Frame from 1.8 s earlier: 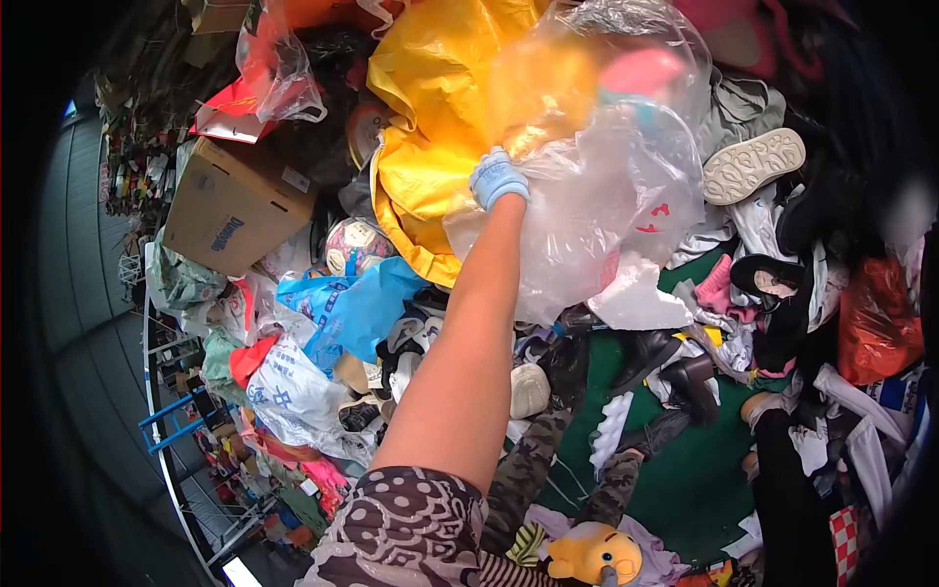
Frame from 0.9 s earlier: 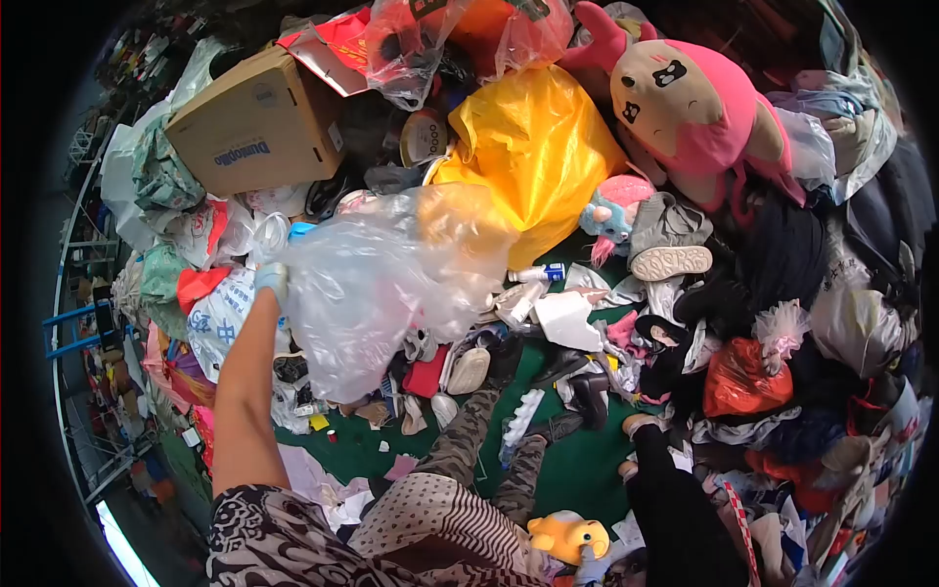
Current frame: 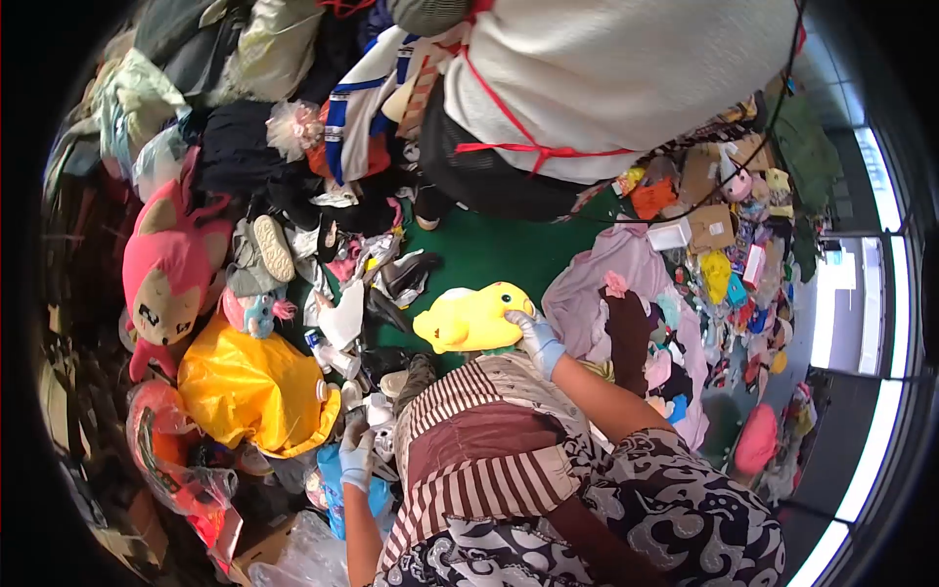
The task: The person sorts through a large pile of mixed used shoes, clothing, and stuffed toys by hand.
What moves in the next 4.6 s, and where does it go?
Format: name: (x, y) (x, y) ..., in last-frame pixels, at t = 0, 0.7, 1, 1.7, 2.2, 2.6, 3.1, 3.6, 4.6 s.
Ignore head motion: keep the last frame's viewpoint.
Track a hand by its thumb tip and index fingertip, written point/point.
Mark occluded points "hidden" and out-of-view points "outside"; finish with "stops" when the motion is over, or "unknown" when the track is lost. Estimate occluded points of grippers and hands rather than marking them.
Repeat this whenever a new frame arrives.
small yellow plush toy: (474, 318) (618, 358) (664, 393) (639, 429) (639, 429) (639, 429) hidden hidden hidden
left hand: (371, 432)/(363, 418) (260, 310)/(248, 296) (325, 349)/(317, 336) (458, 362)/(456, 353) (308, 456)/(305, 460) (426, 408)/(422, 404) (424, 453)/(421, 449) (436, 456)/(432, 451) (304, 441)/(307, 439)
right hand: (506, 315)/(508, 302) (683, 396)/(667, 397) (654, 436)/(649, 435) (535, 498)/(529, 496) (570, 418)/(562, 418) (605, 359)/(598, 357) (610, 289)/(606, 287) (583, 290)/(576, 288) (486, 288)/(484, 286)

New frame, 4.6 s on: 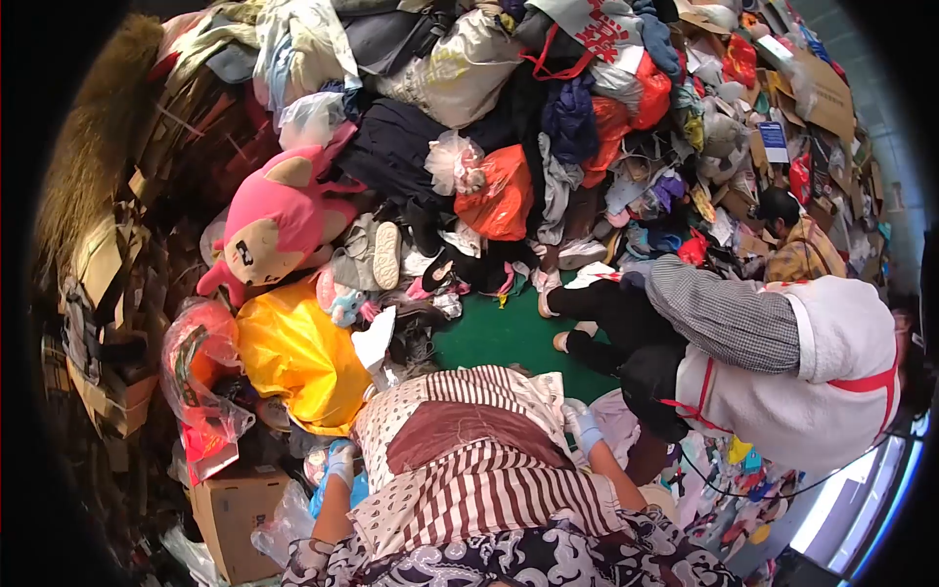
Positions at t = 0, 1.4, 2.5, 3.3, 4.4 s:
dark navy garment: (393, 150) (393, 150) (394, 147) (428, 182) (646, 161)
left hand: (352, 444)/(354, 443) (363, 223)/(358, 212) (369, 163)/(359, 172) (419, 328)/(439, 304) unknown
right hand: (563, 406)/(561, 401) (514, 365)/(517, 365) (426, 255)/(424, 265) (466, 212)/(453, 211) (765, 408)/(787, 395)

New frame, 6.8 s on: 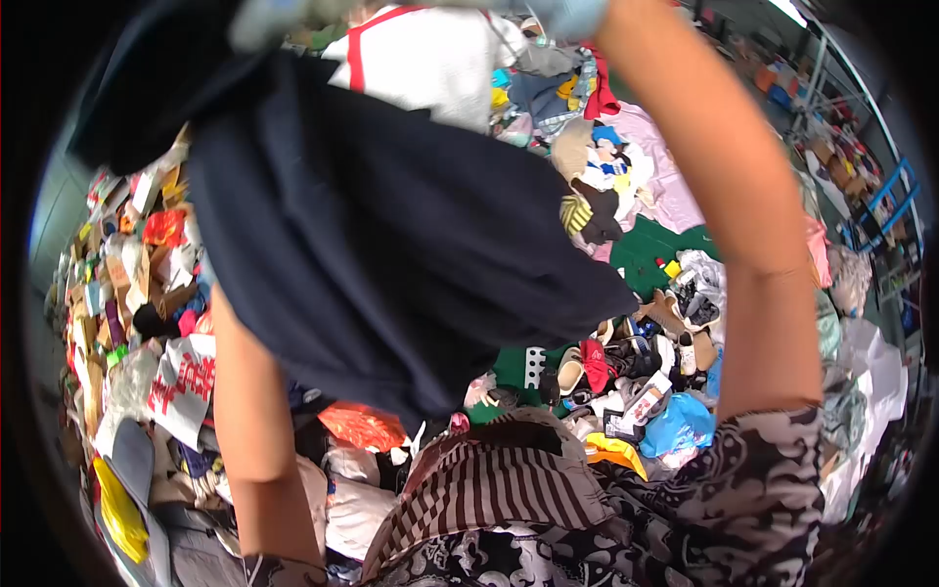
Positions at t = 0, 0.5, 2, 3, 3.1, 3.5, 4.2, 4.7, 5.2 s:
dark navy garment: (389, 242) (459, 347) (526, 139) stops
left hand: (322, 135)/(323, 61) (438, 299)/(449, 272) (454, 528)/(454, 527) (397, 530)/(400, 527) (403, 531)/(405, 527) (396, 532)/(398, 529) (408, 521)/(410, 518) (398, 510)/(401, 507) (410, 517)/(412, 514)
right hand: (376, 118)/(324, 19) (468, 380)/(448, 357) (517, 357)/(511, 357) (518, 406)/(519, 403) (518, 403)/(519, 400) (486, 413)/(487, 407) (506, 393)/(509, 390) (498, 382)/(502, 379) (497, 380)/(500, 379)

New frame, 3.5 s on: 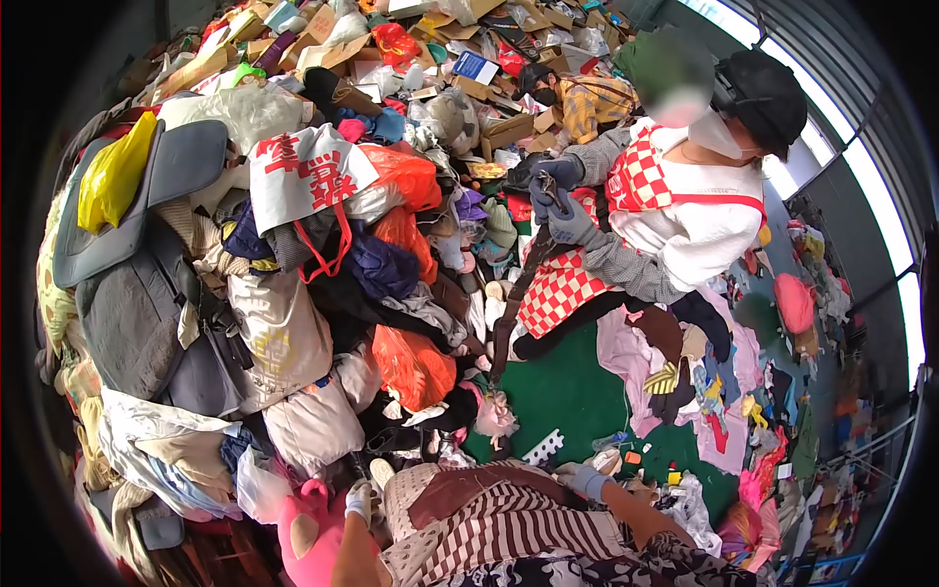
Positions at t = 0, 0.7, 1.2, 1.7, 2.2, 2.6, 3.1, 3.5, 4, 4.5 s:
left hand: (368, 486)/(369, 483) (390, 488)/(391, 485) (399, 476)/(399, 474) (396, 486)/(396, 483) (404, 486)/(402, 481) (408, 486)/(408, 483) (419, 488)/(419, 485) (419, 497)/(419, 494) (416, 493)/(414, 490) (412, 487)/(410, 482)
right hand: (559, 479)/(557, 473) (572, 474)/(570, 471) (581, 465)/(578, 462) (579, 462)/(576, 461) (572, 464)/(569, 461) (579, 468)/(575, 466) (581, 467)/(575, 467) (581, 460)/(577, 461) (577, 458)/(574, 458) (570, 457)/(568, 457)

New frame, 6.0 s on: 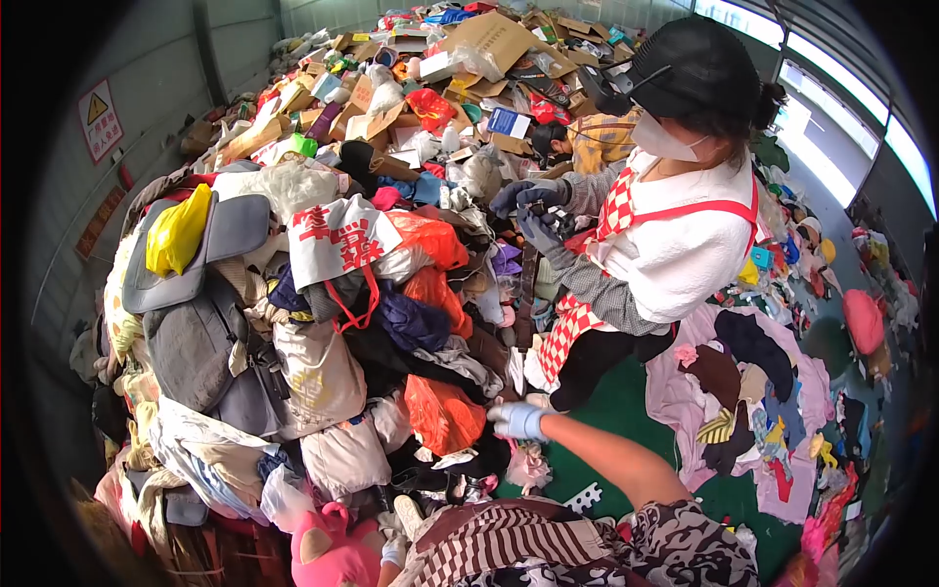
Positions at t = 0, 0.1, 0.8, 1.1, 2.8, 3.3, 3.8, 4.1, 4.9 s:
large white patterned tote bag: (318, 377) (318, 377) (318, 377) (318, 377) (318, 377) (318, 377) (309, 375) (305, 378) (332, 404)
left hand: (398, 527)/(401, 525) (395, 530)/(398, 527) (423, 484)/(425, 482) (411, 525)/(412, 521) (390, 517)/(377, 512) (317, 368)/(291, 346) (310, 346)/(306, 341) (310, 347)/(310, 345) (346, 438)/(348, 438)
right hand: (505, 432)/(500, 423) (534, 489)/(530, 484) (591, 495)/(590, 497) (602, 483)/(599, 484) (556, 498)/(554, 500) (522, 520)/(524, 521) (498, 511)/(503, 513) (496, 509)/(502, 509) (462, 490)/(464, 477)

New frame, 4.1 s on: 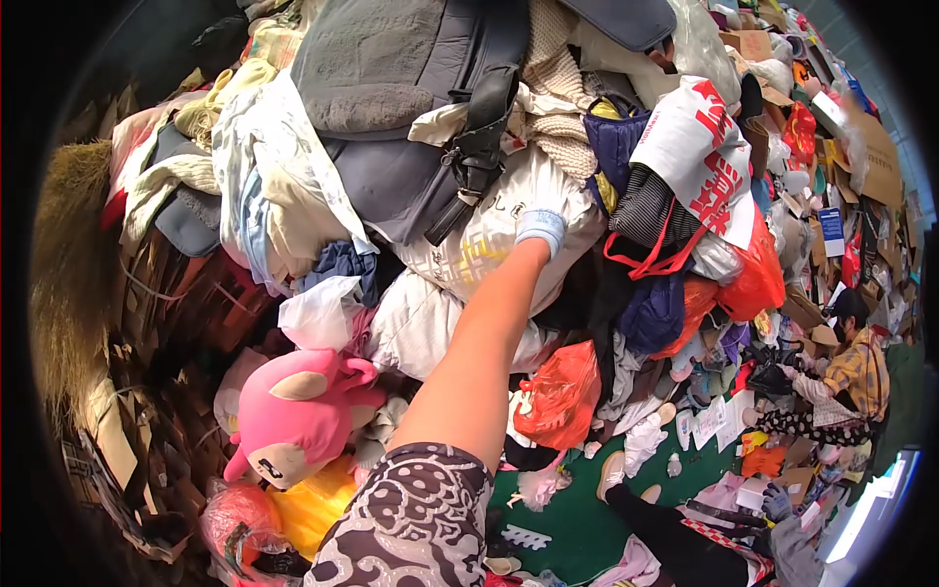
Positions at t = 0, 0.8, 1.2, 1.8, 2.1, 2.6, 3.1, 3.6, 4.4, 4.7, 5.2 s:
large white patterned tote bag: (499, 235) (499, 303) (488, 311) (470, 389) (467, 395) (484, 428) (510, 493) (538, 560) (601, 529) (471, 549) (464, 521)
bundle of pink and black flat bags: hidden hidden hidden hidden hidden (522, 416) (582, 453) (634, 546) (516, 585) (551, 561) (638, 566)
left hand: (555, 223)/(555, 218) (482, 383)/(482, 381) (445, 445)/(443, 438) (401, 339)/(390, 334) (408, 401)/(412, 388) (384, 491)/(407, 471) outside outside outside outside/(451, 579) (386, 567)/(407, 550)
right hand: (511, 555)/(512, 552) (521, 544)/(534, 529) (523, 394)/(553, 385) (493, 507)/(502, 508) (541, 514)/(566, 499) (577, 488)/(589, 460) (566, 475)/(577, 464) outside/(633, 583) outside outside outside

